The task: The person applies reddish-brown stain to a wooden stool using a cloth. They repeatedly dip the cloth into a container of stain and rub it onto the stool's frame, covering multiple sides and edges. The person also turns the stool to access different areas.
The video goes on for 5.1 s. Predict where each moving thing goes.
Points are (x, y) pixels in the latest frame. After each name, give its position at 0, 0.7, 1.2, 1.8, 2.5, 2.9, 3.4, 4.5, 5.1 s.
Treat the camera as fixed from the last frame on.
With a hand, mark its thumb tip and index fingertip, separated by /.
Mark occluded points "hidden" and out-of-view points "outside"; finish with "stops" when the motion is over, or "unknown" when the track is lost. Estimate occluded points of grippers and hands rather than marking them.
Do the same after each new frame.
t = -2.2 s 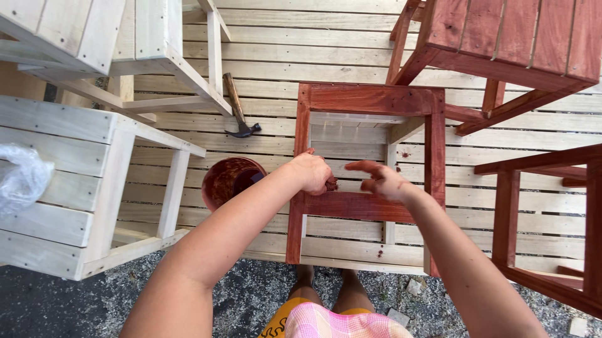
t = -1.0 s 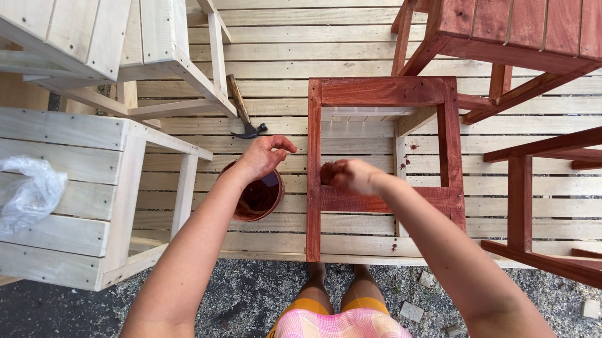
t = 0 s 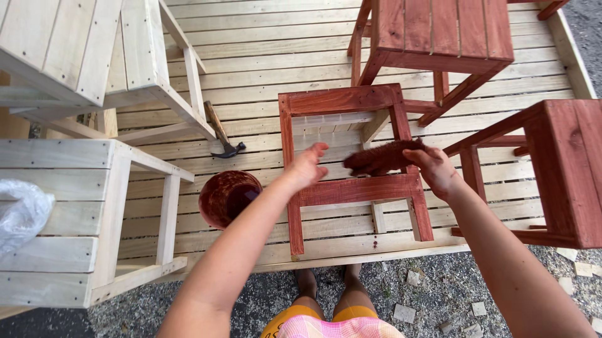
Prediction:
stain-soaked reddish-brown cloth: (386, 158) (403, 167) (418, 163) (366, 172) (345, 201) (316, 211) (313, 237) (309, 219) (309, 213)
left hand: (326, 171)/(330, 148) (392, 173)/(399, 148) (319, 181)/(304, 154) (248, 198)/(245, 184) (271, 206)/(273, 202) (278, 202)/(285, 204) (263, 202)/(274, 205) (265, 203)/(270, 204) (269, 203)/(278, 203)
right hand: (406, 151)/(397, 152) (436, 161)/(412, 149) (412, 155)/(437, 136) (355, 171)/(371, 156) (353, 190)/(357, 187) (324, 196)/(325, 193) (311, 236)/(307, 225) (310, 207)/(307, 198) (307, 203)/(306, 202)

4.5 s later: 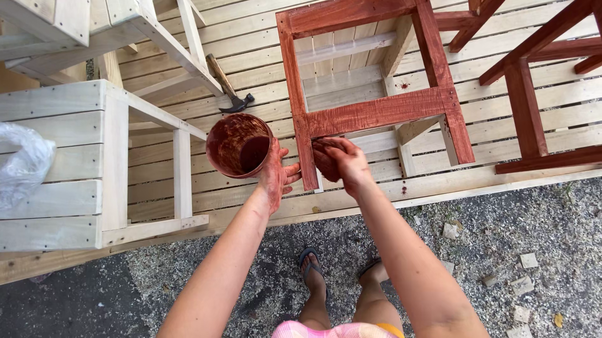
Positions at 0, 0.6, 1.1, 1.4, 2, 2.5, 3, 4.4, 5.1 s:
stain-soaked reddish-brown cloth: (326, 161) (327, 158) (331, 143) (339, 159) (329, 158) (329, 160) (338, 154) (332, 202) (330, 152)
left hand: (274, 142)/(284, 151) (280, 143)/(292, 150) (280, 140)/(289, 146) (281, 139)/(291, 147) (287, 142)/(295, 147) (282, 140)/(293, 147) (279, 136)/(289, 145) (273, 130)/(282, 139) (272, 122)/(274, 125)
right hand: (326, 147)/(323, 138) (323, 146)/(323, 147) (332, 119)/(334, 118) (348, 137)/(343, 139) (320, 147)/(326, 138) (320, 147)/(319, 146) (329, 142)/(331, 139) (326, 195)/(323, 187) (334, 138)/(334, 135)

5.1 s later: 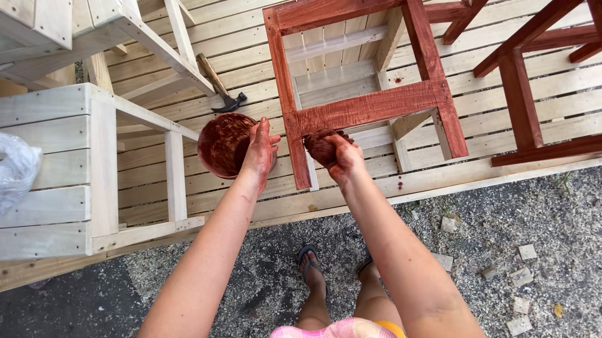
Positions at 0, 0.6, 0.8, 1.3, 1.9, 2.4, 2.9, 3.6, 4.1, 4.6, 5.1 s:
stain-soaked reddish-brown cloth: (324, 148) (409, 128) (413, 126) (353, 140) (388, 135) (397, 125) (411, 125) (320, 146) (412, 126) (390, 148) (383, 163)
left hand: (263, 119)/(266, 122) (261, 120)/(264, 123) (252, 121)/(258, 123) (264, 123)/(269, 126) (277, 114)/(282, 117) (264, 116)/(272, 119) (261, 121)/(272, 124) (250, 125)/(264, 129) (294, 129)/(300, 129) (395, 169)/(383, 135) (389, 135)/(375, 131)
right hand: (327, 134)/(327, 131) (420, 113)/(418, 109) (427, 118)/(426, 117) (354, 130)/(364, 122) (389, 129)/(403, 117) (400, 122)/(416, 91) (413, 115)/(418, 110) (311, 137)/(328, 130) (411, 116)/(419, 111) (389, 145)/(394, 137) (458, 96)/(455, 93)

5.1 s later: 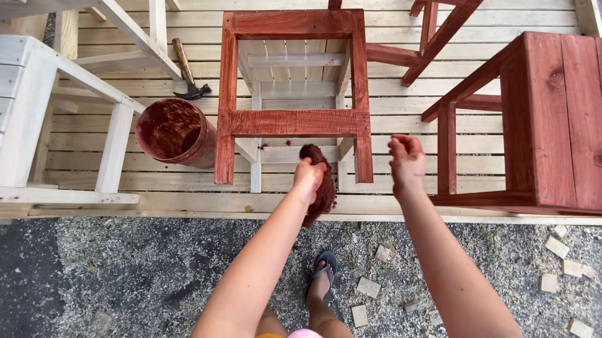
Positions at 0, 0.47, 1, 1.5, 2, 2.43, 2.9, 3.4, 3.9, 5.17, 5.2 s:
stain-soaked reddish-brown cloth: (320, 185) (340, 176) (336, 170) (347, 173) (345, 156) (333, 163) (343, 173) (349, 194) (350, 145) (345, 208) (343, 210)
left hand: (329, 160)/(320, 154) (349, 155)/(347, 140) (336, 167)/(347, 151) (351, 149)/(352, 136) (341, 145)/(339, 139) (342, 148)/(339, 142) (347, 158)/(348, 141) (349, 196)/(357, 189) (356, 155)/(359, 134) (360, 181)/(371, 172) (359, 185)/(370, 177)
right hand: (392, 140)/(392, 136) (396, 148)/(391, 147) (400, 146)/(395, 146) (408, 155)/(403, 155) (411, 157)/(406, 155) (410, 165)/(405, 163) (410, 163)/(405, 161) (405, 164)/(399, 163) (418, 163)/(411, 162) (399, 156)/(399, 144) (396, 157)/(396, 143)

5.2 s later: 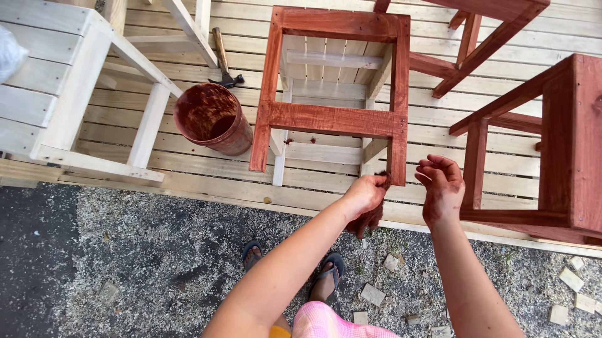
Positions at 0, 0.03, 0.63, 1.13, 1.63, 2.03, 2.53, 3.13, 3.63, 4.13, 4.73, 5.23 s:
stain-soaked reddish-brown cloth: (367, 214) (364, 216) (385, 172) (384, 164) (393, 118) (336, 118) (278, 125) (313, 18) (297, 34) (290, 96) (279, 169) (375, 166)
left hand: (385, 189)/(397, 182) (383, 193)/(395, 187) (376, 163)/(397, 147) (341, 155)/(343, 140) (240, 128)/(245, 124) (222, 141)/(228, 138) (215, 138)/(222, 136) (202, 117)/(209, 113) (203, 104)/(209, 99) (205, 117)/(212, 114) (218, 128)/(227, 127) (239, 107)/(248, 105)
right hand: (429, 169)/(430, 158) (426, 171)/(428, 157) (393, 178)/(365, 160) (391, 156)/(396, 142) (374, 113)/(397, 115) (312, 123)/(338, 118) (277, 104)/(287, 97) outside (295, 51)/(301, 33) (283, 115)/(287, 96) (272, 188)/(278, 169) (377, 160)/(377, 141)

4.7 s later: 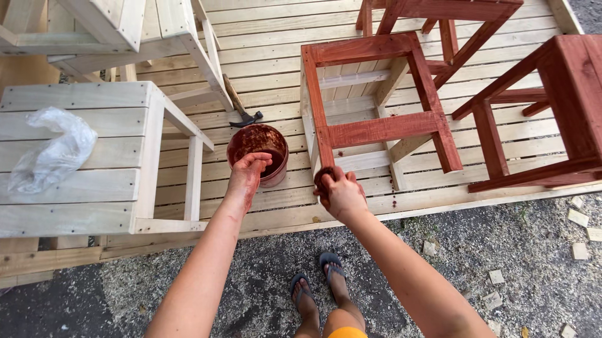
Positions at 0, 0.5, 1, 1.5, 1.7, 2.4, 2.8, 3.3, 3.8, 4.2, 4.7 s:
stain-soaked reddish-brown cloth: (325, 182) (416, 156) (425, 56) (395, 61) (399, 74) (426, 141) (439, 197) (400, 189) (367, 171) (378, 177) (395, 173)
left hand: (263, 160)/(269, 157) (276, 136)/(282, 133) (266, 120)/(268, 115) (261, 129)/(264, 123) (268, 129)/(271, 122) (277, 142)/(283, 139) (287, 149)/(293, 146) (282, 155)/(285, 152) (289, 140)/(291, 140) (294, 115)/(320, 126) (302, 119)/(322, 125)
right hand: (324, 201)/(325, 183) (417, 151)/(411, 135) (422, 43)/(419, 35) (391, 62)/(398, 51) (396, 78)/(406, 67) (421, 144)/(427, 133) (434, 190)/(446, 176) (398, 175)/(396, 170) (367, 162)/(361, 154) (381, 170)/(376, 158) (397, 166)/(393, 154)

